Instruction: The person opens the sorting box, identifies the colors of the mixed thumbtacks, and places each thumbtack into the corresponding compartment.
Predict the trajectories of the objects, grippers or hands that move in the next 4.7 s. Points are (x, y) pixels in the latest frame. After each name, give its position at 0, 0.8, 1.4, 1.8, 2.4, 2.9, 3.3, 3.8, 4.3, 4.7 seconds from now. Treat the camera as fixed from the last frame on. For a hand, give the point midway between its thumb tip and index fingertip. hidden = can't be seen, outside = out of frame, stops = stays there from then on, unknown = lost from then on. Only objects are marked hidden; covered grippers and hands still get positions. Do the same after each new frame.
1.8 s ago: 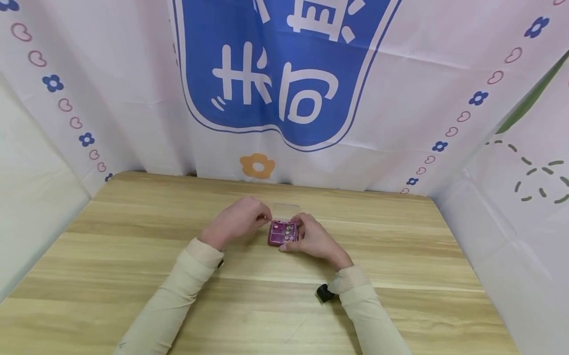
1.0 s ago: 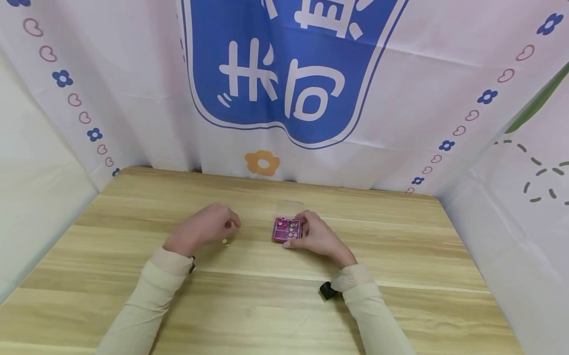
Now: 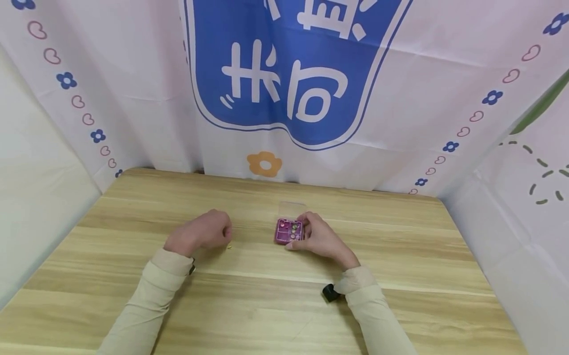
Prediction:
left hand: (213, 235) (223, 230) (240, 223) (259, 224) (277, 232) (278, 234) (278, 234) (274, 235) (250, 238) (226, 248)

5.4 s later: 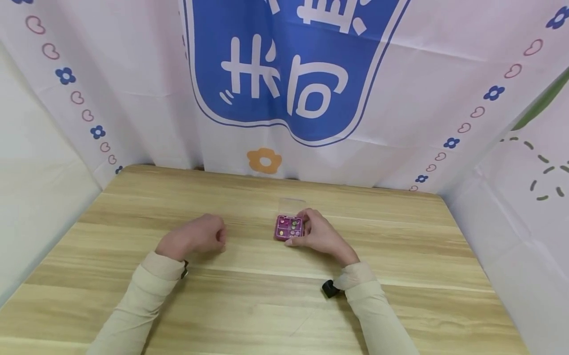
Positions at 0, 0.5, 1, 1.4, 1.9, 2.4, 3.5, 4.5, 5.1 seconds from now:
left hand: (214, 245) (219, 245) (231, 237) (243, 228) (261, 225) (275, 226) (276, 227) (273, 223) (273, 223)

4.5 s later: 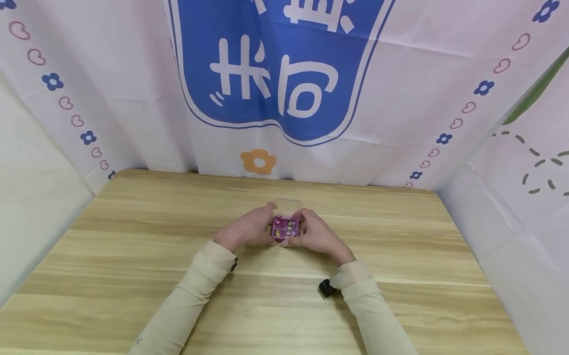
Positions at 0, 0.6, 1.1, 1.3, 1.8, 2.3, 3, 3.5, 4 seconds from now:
left hand: (268, 224) (267, 224) (267, 223) (267, 223) (275, 216) (272, 211) (271, 215) (274, 219) unknown
right hand: (281, 230) (281, 221) (281, 218) (281, 220) (281, 219) (282, 214) (281, 218) (289, 214) unknown

